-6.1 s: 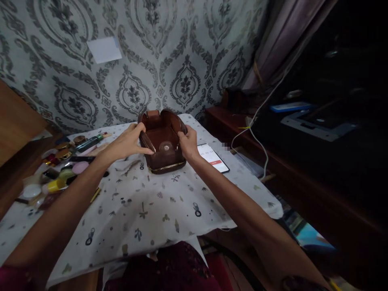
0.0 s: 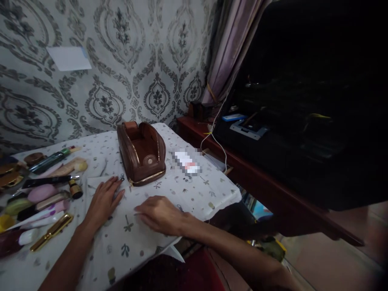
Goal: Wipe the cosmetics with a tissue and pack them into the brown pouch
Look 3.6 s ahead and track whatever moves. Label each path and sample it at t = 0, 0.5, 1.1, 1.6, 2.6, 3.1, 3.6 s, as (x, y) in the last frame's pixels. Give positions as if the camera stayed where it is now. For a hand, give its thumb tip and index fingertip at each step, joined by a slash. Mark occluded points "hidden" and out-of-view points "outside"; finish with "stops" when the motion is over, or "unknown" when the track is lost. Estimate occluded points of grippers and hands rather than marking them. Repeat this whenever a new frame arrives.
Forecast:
white tissue: (95, 186) (95, 186) (95, 186) (95, 186) (86, 180) (91, 175) (93, 171)
slim black tube: (47, 181) (47, 181) (47, 181) (47, 181) (76, 172) (66, 168) (66, 168)
left hand: (122, 191)/(122, 182) (118, 188)/(120, 184) (112, 188)/(116, 184) (50, 189)/(50, 180) (69, 180)/(71, 184) (17, 166)/(9, 163) (23, 164)/(14, 163)

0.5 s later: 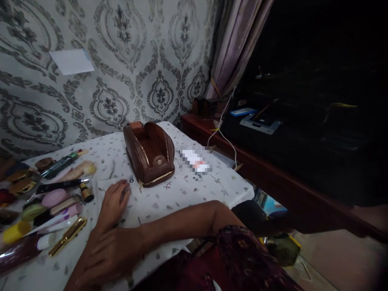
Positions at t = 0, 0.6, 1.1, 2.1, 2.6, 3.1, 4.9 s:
white tissue: (104, 188) (104, 188) (104, 188) (97, 184) (101, 179) (102, 174) (100, 192)
red faceted jar with rose-gold lid: (44, 165) (44, 165) (44, 165) (44, 165) (44, 165) (44, 165) (116, 182)
slim black tube: (58, 186) (58, 186) (58, 186) (88, 176) (77, 173) stops
green bottle: (59, 167) (59, 167) (59, 167) (59, 167) (59, 167) (59, 167) (63, 158)
left hand: (129, 190)/(130, 186) (122, 190)/(126, 187) (62, 194)/(61, 184) (80, 184)/(81, 188) (29, 171)/(22, 169) (35, 170)/(27, 168) (73, 166)/(67, 169)

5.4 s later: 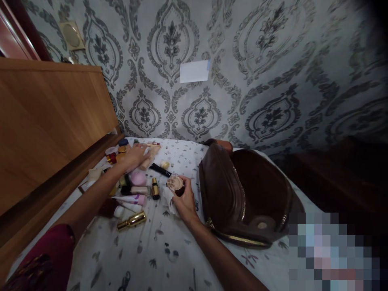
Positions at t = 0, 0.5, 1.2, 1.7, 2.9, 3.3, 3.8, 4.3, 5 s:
shiny gold tube: (132, 221) (132, 221) (132, 221) (132, 221) (132, 221) (132, 221) (132, 221) (132, 221) (150, 188)
beige tube with white cap: (94, 175) (94, 175) (94, 175) (94, 175) (103, 168) (104, 166) (108, 169) (102, 169) (102, 169)
left hand: (151, 156)/(148, 148) (154, 158)/(157, 155) (156, 214)/(161, 192) (153, 194)/(153, 178) (105, 180)/(105, 166) (97, 179)/(103, 167) (101, 179)/(101, 180) (117, 210)/(124, 188) (143, 195)/(157, 184)

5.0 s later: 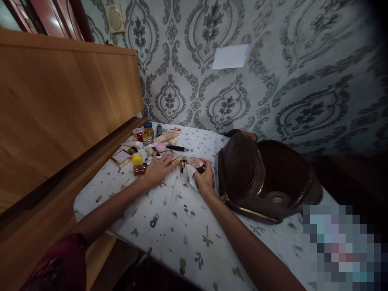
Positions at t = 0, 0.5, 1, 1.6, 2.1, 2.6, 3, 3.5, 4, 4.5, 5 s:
white tissue: (190, 175) (190, 174) (190, 174) (193, 173) (186, 176) (178, 179) (191, 184) (186, 190) (171, 187) (186, 183) (184, 178)
red faceted jar with rose-gold lid: (198, 165) (197, 164) (197, 165) (199, 163) (190, 164) (192, 174) (195, 187) (196, 180) (187, 185) (189, 191) (193, 186)
dark red bottle with white cap: (139, 170) (149, 174) (156, 133) (156, 137) stops
shiny gold tube: (175, 162) (176, 164) (176, 164) (181, 154) (179, 158) (177, 162) (175, 166) stops
small dark bottle with gold band: (184, 164) (184, 164) (184, 164) (188, 153) stops
left hand: (167, 168)/(180, 162) (147, 181)/(148, 172) (158, 132)/(156, 130) (182, 161)/(184, 151) (181, 174)/(184, 158) (177, 170)/(181, 161) (189, 178)/(193, 169) (186, 181)/(189, 168) (179, 175)/(181, 164) (191, 188)/(191, 183) (186, 183)/(188, 182)
right hand: (188, 165)/(198, 159) (188, 165)/(197, 159) (190, 166)/(198, 159) (192, 164)/(200, 158) (185, 170)/(192, 160) (190, 182)/(194, 169) (185, 192)/(188, 177) (190, 187)/(200, 172) (190, 193)/(188, 178) (176, 201)/(189, 176) (185, 192)/(189, 182)

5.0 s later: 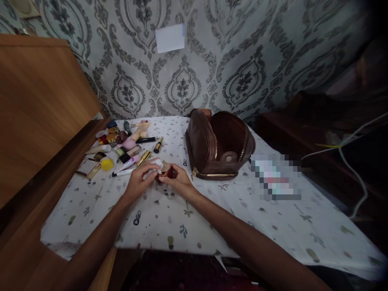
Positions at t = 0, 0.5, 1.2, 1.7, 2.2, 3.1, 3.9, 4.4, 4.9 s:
white tissue: (154, 167) (157, 168) (153, 170) (154, 166) (158, 168) (157, 169) (166, 174) (155, 171) (157, 178)
left hand: (157, 171)/(160, 169) (157, 172)/(157, 164) (155, 169)/(157, 161) (155, 170)/(157, 160) (158, 172)/(162, 163) (158, 170)/(159, 160) (167, 184)/(171, 184) (157, 176)/(156, 159) (155, 167)/(157, 159)
right hand: (158, 179)/(162, 169) (162, 174)/(164, 161) (164, 174)/(165, 165) (169, 167)/(168, 161) (170, 166)/(167, 161) (170, 162)/(168, 163) (159, 189)/(166, 155) (169, 169)/(165, 164) (167, 173)/(162, 167)

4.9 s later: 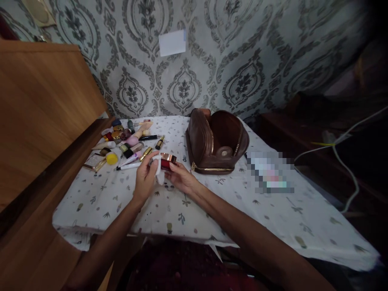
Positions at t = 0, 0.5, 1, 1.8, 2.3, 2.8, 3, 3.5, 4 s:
white tissue: (158, 169) (155, 180) (153, 166) (161, 168) (166, 175) (159, 174) (156, 171) (165, 181) (149, 172)
red faceted jar with rose-gold lid: (168, 162) (163, 165) (163, 170) (165, 171) (166, 166) (166, 170) (166, 167) (167, 164) (166, 176)
left hand: (157, 159)/(159, 152) (151, 163)/(154, 157) (156, 167)/(158, 156) (156, 172)/(163, 163) (157, 181)/(168, 172) (154, 169)/(160, 160) (151, 169)/(157, 161) (156, 178)/(166, 173) (147, 170)/(153, 166)
right hand: (168, 164)/(164, 160) (168, 161)/(164, 158) (165, 169)/(162, 158) (167, 158)/(165, 163) (171, 155)/(164, 165) (170, 158)/(163, 171) (172, 158)/(163, 170) (172, 158)/(168, 168) (166, 160)/(163, 172)

